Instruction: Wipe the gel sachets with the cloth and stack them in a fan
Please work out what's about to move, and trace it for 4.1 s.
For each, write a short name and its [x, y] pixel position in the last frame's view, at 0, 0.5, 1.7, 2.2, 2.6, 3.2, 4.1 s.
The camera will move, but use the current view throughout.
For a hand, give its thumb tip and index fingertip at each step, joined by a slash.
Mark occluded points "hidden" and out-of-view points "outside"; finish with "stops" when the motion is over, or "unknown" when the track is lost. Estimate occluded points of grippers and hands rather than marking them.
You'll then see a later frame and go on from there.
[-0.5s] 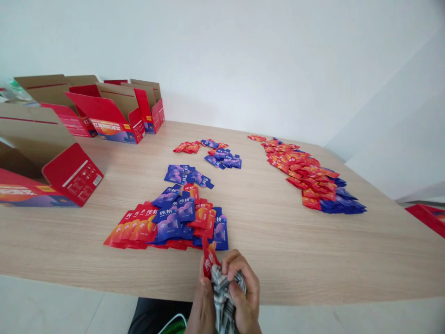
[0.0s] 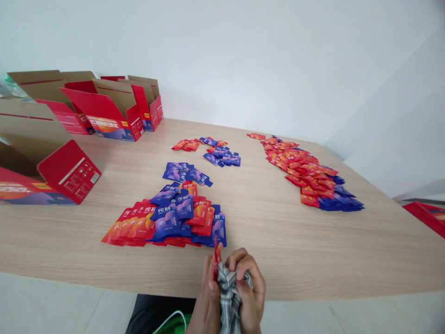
grey striped cloth: [230, 299] [239, 292] [234, 303] [229, 308] [218, 307] [206, 299] [217, 298]
red gel sachet: [216, 264] [227, 273] [224, 267] [214, 267] [196, 260] [196, 227] [190, 222]
right hand: [240, 273]/[234, 282] [253, 273]/[250, 282] [244, 285]/[236, 295] [238, 286]/[230, 295] [204, 289]/[204, 293] [197, 237]/[194, 261] [196, 246]/[192, 274]

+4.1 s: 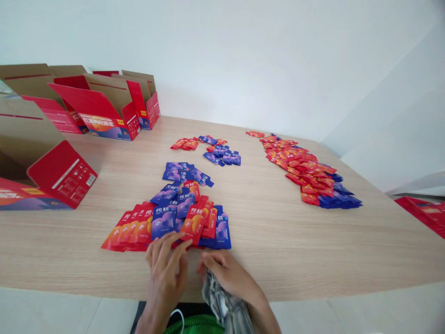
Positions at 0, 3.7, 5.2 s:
grey striped cloth: [225, 304] [237, 292] [237, 290]
red gel sachet: hidden [224, 285] [219, 270]
left hand: [180, 253]/[192, 245] [226, 298]/[238, 264] [217, 283]/[216, 254]
right hand: [202, 251]/[198, 279] [239, 266]/[246, 270] [237, 266]/[242, 270]

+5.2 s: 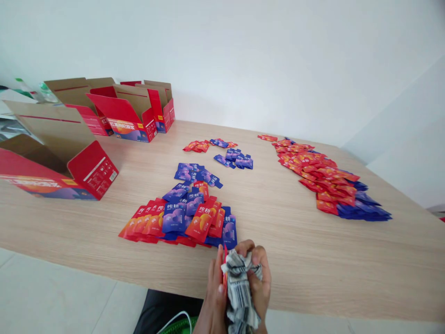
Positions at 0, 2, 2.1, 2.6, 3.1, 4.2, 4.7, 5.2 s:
grey striped cloth: [241, 288] [224, 303] [221, 309] [194, 314] [190, 294] [285, 267] [252, 223] [257, 227]
red gel sachet: [225, 269] [188, 256] [185, 256] [186, 243] [185, 222] [187, 191] stops
left hand: [222, 280]/[222, 254] [179, 247]/[195, 246] [180, 250]/[193, 244] [183, 239]/[183, 235] [184, 239]/[186, 246] [195, 264]/[191, 287] [181, 235]/[178, 252] [190, 206]/[191, 200]
right hand: [242, 264]/[247, 270] [223, 276]/[216, 287] [216, 280]/[211, 290] [196, 264]/[185, 303] [188, 236]/[181, 256] [258, 222]/[262, 233] [237, 199]/[233, 202] [243, 201]/[240, 207]

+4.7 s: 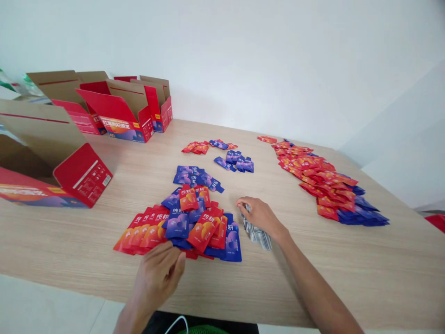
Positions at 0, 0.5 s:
left hand: [184, 251]/[181, 270] [191, 214]/[192, 207]

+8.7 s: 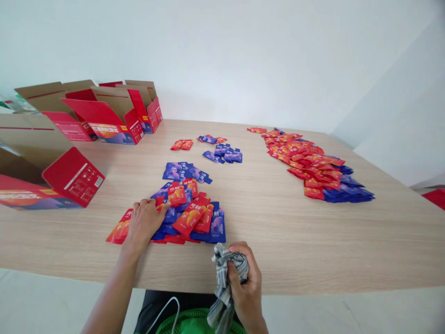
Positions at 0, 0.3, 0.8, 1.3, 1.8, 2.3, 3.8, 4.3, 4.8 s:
grey striped cloth: [227, 278] [230, 279] [231, 282] [266, 270] [260, 208] [235, 171] [227, 293] [239, 275] [233, 296]
red gel sachet: [159, 206] [150, 217] stops
blue gel sachet: hidden hidden hidden hidden [230, 157] [230, 154] [216, 257] [210, 265] [203, 275]
left hand: [167, 202]/[157, 206] [153, 201]/[145, 197] [144, 213]/[140, 206] [168, 258]/[176, 264] [198, 286]/[204, 300] [203, 281]/[206, 294] [211, 269]/[220, 255] unknown
right hand: [231, 258]/[228, 254] [235, 257]/[232, 253] [236, 260]/[233, 256] [266, 251]/[263, 253] [246, 186]/[245, 192] [227, 163]/[230, 159] [248, 298]/[238, 284] [244, 260]/[242, 257] [244, 284]/[241, 279]

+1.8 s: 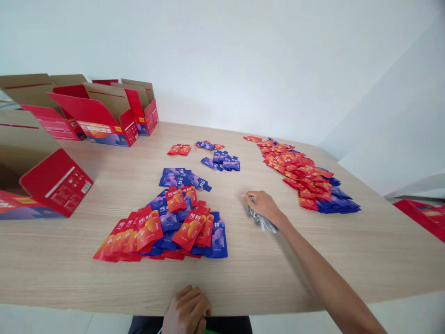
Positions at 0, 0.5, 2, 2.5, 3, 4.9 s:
grey striped cloth: [261, 219] [233, 179] [239, 321] [249, 298] [242, 322] [232, 327]
blue gel sachet: [231, 165] [230, 162] [225, 278] [221, 289] [217, 303] [210, 259]
left hand: [200, 308]/[207, 324] [206, 303]/[208, 316] [215, 289]/[222, 270] unknown
right hand: [246, 196]/[245, 202] [226, 171]/[229, 166] [264, 328]/[249, 308] [254, 281]/[252, 277] [253, 307]/[249, 301] [221, 292]/[220, 306]

